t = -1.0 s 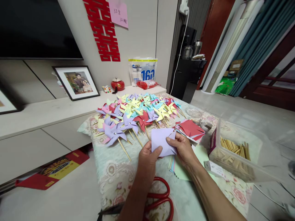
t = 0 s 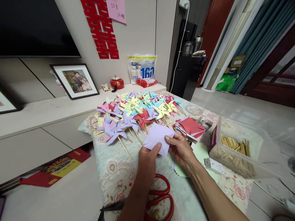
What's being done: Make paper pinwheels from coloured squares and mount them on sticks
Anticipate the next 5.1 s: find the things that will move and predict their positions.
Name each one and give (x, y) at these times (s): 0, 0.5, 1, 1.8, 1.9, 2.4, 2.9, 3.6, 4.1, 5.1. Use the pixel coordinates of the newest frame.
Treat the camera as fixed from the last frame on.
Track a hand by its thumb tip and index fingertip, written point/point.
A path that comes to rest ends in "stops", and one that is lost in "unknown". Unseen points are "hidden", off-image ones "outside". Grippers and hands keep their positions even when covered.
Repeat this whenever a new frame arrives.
purple paper square for a pinwheel: (159, 139) (157, 140) (159, 144) (156, 135) (154, 138) (150, 140) (151, 140) (156, 140) (156, 141) (163, 148)
left hand: (162, 142)/(159, 136) (159, 140)/(155, 132) (160, 141)/(158, 136) (157, 139)/(160, 138) (155, 139)/(157, 136) (153, 141)/(149, 136) (153, 141)/(153, 137) (157, 142)/(158, 138) (160, 143)/(159, 140) (164, 148)/(160, 142)
right hand: (165, 137)/(164, 133) (165, 138)/(165, 135) (167, 139)/(169, 140) (161, 144)/(158, 144) (159, 146)/(156, 146) (157, 149)/(152, 151) (159, 145)/(156, 139) (161, 144)/(161, 131) (162, 145)/(162, 130) (169, 136)/(172, 124)

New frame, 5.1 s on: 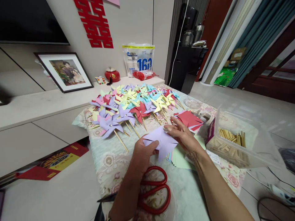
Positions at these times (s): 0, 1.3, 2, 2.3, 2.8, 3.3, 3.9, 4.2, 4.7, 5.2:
purple paper square for a pinwheel: (160, 141) (156, 137) (149, 135) (149, 135) (151, 136) (152, 136) (153, 136) (152, 136) (158, 140) (160, 144)
left hand: (161, 141)/(157, 136) (159, 138)/(156, 134) (152, 136)/(150, 135) (154, 137)/(152, 133) (156, 138)/(154, 136) (157, 139)/(155, 136) (157, 139)/(156, 137) (157, 139)/(156, 137) (158, 145)/(160, 141) (158, 149)/(161, 138)
right hand: (167, 129)/(169, 118) (157, 137)/(161, 121) (160, 140)/(155, 140) (159, 142)/(155, 144) (159, 142)/(160, 146) (160, 139)/(160, 143) (160, 139)/(161, 143) (159, 139)/(161, 143) (162, 138)/(160, 121) (161, 148)/(155, 126)

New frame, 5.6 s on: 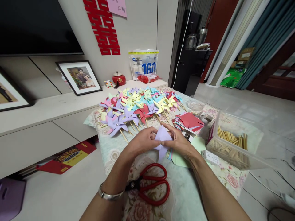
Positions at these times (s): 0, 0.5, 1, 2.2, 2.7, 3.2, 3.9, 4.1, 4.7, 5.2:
purple paper square for a pinwheel: (163, 141) (164, 131) (156, 135) (153, 136) (154, 136) (155, 136) (155, 137) (155, 137) (157, 143) (159, 145)
left hand: (162, 141)/(161, 135) (166, 133)/(163, 131) (157, 135)/(156, 132) (156, 136)/(156, 135) (157, 137)/(157, 136) (158, 138)/(157, 138) (158, 139)/(157, 140) (158, 139)/(158, 140) (154, 145)/(152, 146) (156, 146)/(155, 145)
right hand: (162, 144)/(160, 122) (164, 133)/(168, 117) (162, 133)/(163, 123) (159, 141)/(160, 144) (161, 140)/(162, 143) (162, 140)/(162, 143) (162, 141)/(161, 143) (162, 141)/(161, 143) (160, 141)/(158, 124) (161, 145)/(156, 127)

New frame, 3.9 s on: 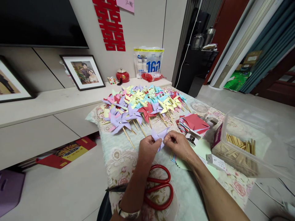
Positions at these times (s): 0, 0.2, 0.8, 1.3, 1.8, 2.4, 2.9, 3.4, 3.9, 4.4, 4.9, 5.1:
purple paper square for a pinwheel: (159, 137) (160, 137) (163, 143) (163, 146) (169, 135) (164, 136) (156, 135) (156, 136) stops
left hand: (162, 139)/(161, 141) (163, 140)/(162, 140) (159, 146)/(157, 147) (161, 147)/(160, 146) (162, 125)/(165, 130) (167, 136)/(165, 134) (158, 134)/(157, 135) (161, 136)/(160, 134) (163, 138)/(162, 135) stops
right hand: (167, 142)/(166, 144) (166, 142)/(166, 144) (165, 142)/(163, 124) (166, 146)/(160, 127) (172, 135)/(171, 120) (166, 137)/(165, 128) (166, 139)/(163, 136) (164, 141)/(164, 143) stops

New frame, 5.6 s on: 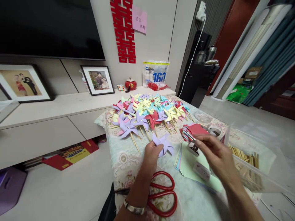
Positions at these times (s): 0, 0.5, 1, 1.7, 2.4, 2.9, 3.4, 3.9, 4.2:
purple paper square for a pinwheel: (163, 145) (164, 145) (163, 145) (164, 145) (159, 141) (158, 140) (159, 139) (162, 140) (162, 139)
left hand: (165, 145)/(166, 143) (166, 145)/(165, 143) (165, 146)/(165, 143) (166, 146)/(165, 143) (162, 144)/(161, 141) (160, 144)/(159, 143) (163, 141)/(162, 137) (167, 142)/(164, 137) (167, 142)/(165, 137)
right hand: (197, 142)/(196, 140) (203, 151)/(201, 154) (197, 148)/(194, 148) (198, 143)/(195, 144) (166, 152)/(166, 154) (161, 149)/(162, 150) (167, 144)/(168, 147) stops

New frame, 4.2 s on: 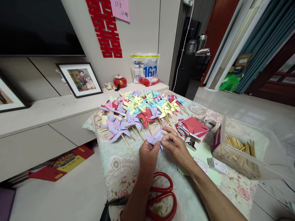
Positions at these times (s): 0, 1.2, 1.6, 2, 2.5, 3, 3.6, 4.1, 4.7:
purple paper square for a pinwheel: (156, 139) (158, 141) (159, 141) stops
right hand: (162, 142)/(163, 145) (161, 143)/(166, 140) (161, 143)/(166, 142) (161, 143)/(167, 142) (162, 142)/(167, 140) (162, 142)/(165, 129) (164, 142)/(163, 133) (164, 145)/(163, 138) (166, 139)/(165, 133)

